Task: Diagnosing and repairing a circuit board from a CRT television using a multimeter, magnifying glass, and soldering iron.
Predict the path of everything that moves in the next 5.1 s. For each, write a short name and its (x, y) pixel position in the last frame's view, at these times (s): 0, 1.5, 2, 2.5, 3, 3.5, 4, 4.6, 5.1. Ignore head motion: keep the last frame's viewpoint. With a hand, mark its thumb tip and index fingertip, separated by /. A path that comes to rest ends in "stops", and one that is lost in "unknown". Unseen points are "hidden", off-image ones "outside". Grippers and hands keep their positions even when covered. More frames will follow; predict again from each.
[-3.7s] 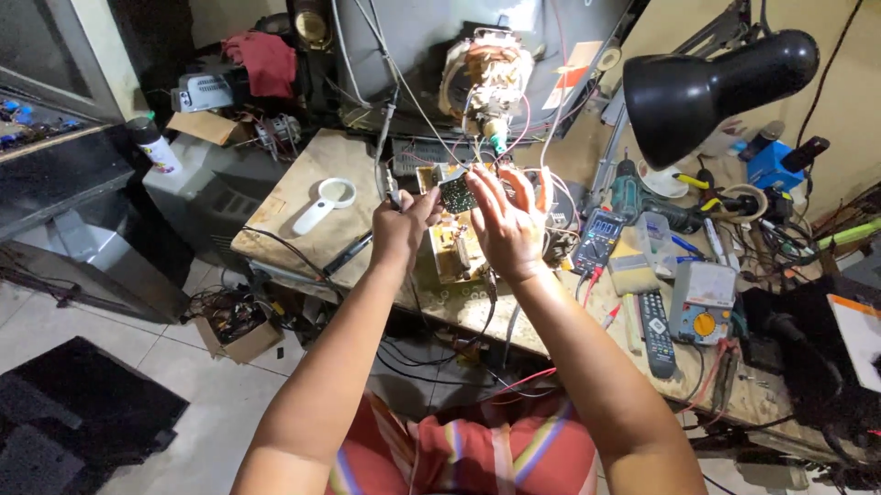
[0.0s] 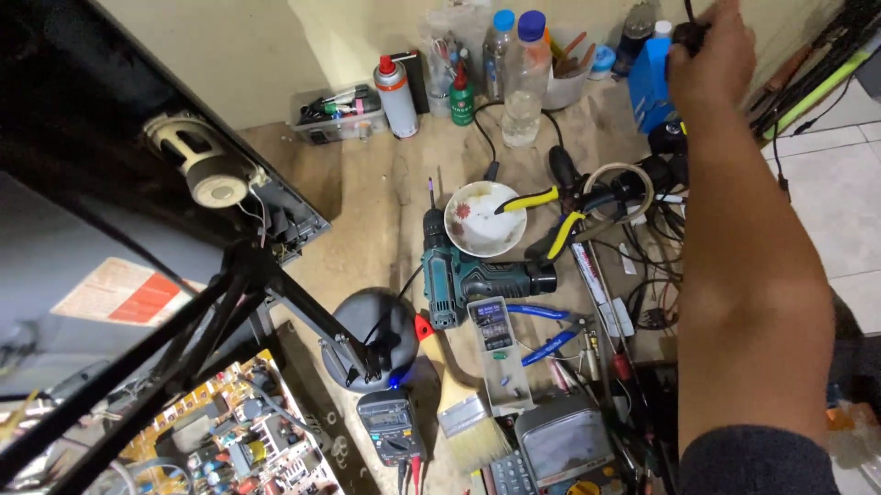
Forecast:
blue box-shaped soldering station: (652, 83) hidden outside outside outside outside outside outside outside
right hand: (679, 49)/(704, 20) (641, 231)/(658, 214) outside outside outside outside outside outside outside

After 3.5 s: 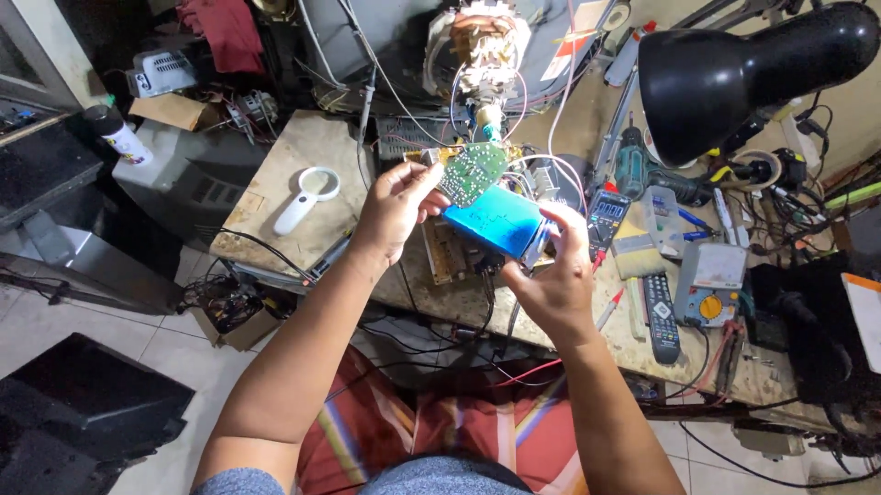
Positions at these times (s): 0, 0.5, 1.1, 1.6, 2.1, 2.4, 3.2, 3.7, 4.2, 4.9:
blue box-shaped soldering station: (498, 223) (498, 242) (500, 212) (483, 207) (466, 204) stops
red and grey multimeter probe: (608, 311) (608, 311) (608, 311) (608, 311) (608, 311) (608, 311) (608, 311) (608, 311) (608, 311) (657, 325)
black power plug with cord: hidden hidden hidden hidden hidden hidden hidden hidden (294, 434) (271, 484)
left hand: (441, 165)/(441, 179) (433, 157)/(430, 175) (448, 178)/(450, 190) (453, 178)/(454, 189) (466, 189)/(441, 157) (477, 193)/(468, 152) (479, 207)/(466, 159) (482, 212)/(464, 164) (299, 308)/(275, 294) (268, 445)/(277, 448)
right hand: (509, 267)/(542, 216) (512, 285)/(542, 226) (497, 243)/(534, 198) (473, 238)/(506, 207) (461, 253)/(498, 215) (460, 250)/(503, 199) (464, 245)/(508, 193) (462, 251)/(510, 205) (641, 319)/(652, 294) (641, 338)/(644, 320)

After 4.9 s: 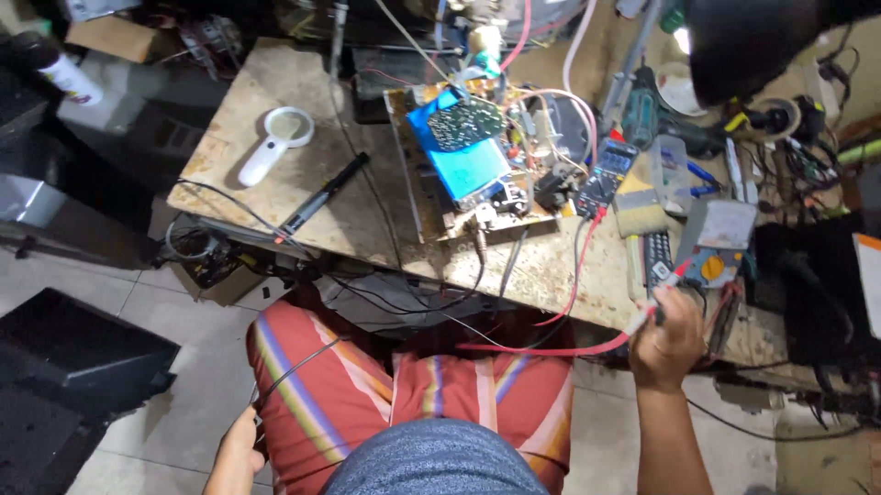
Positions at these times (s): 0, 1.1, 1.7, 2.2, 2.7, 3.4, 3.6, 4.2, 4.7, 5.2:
small green circuit board: (465, 124) (478, 129) (492, 124) (490, 128) stops
red and grey multimeter probe: (661, 294) (569, 267) (529, 208) (541, 188) (532, 176) stops
left hand: (253, 401)/(263, 403) (476, 173)/(458, 109) (474, 168)/(471, 107) (467, 169)/(472, 110) (464, 167)/(469, 110) (459, 173)/(464, 115) stops
right hand: (641, 306)/(647, 288) (590, 261)/(589, 243) (543, 213)/(537, 195) (553, 196)/(548, 179) (545, 180)/(538, 165) stops

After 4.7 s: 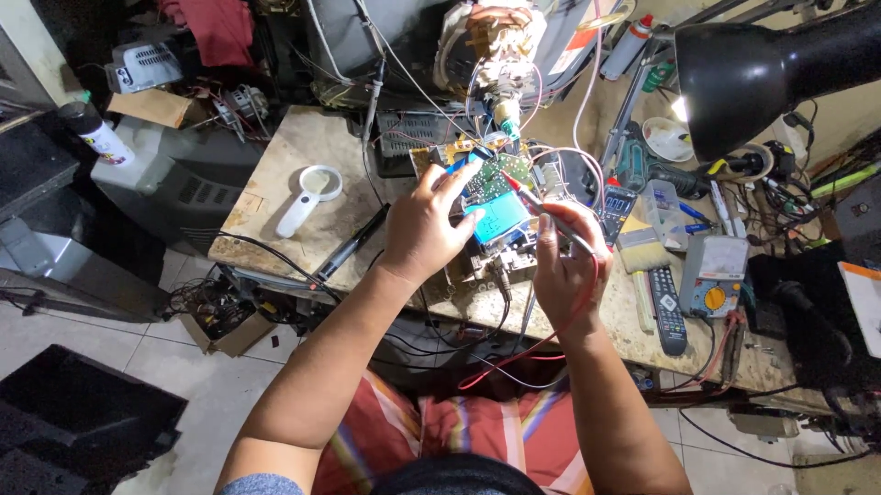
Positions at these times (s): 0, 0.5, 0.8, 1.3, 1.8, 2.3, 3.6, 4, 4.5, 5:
black power plug with cord: hidden hidden hidden (394, 229) (275, 318) (304, 322) (299, 336) stops
left hand: (477, 217)/(479, 164) (479, 217)/(479, 167) (478, 217)/(479, 166) (411, 241)/(395, 221) (278, 327)/(267, 319) (308, 325)/(301, 323) (305, 347)/(292, 352) (314, 352)/(295, 360) stops

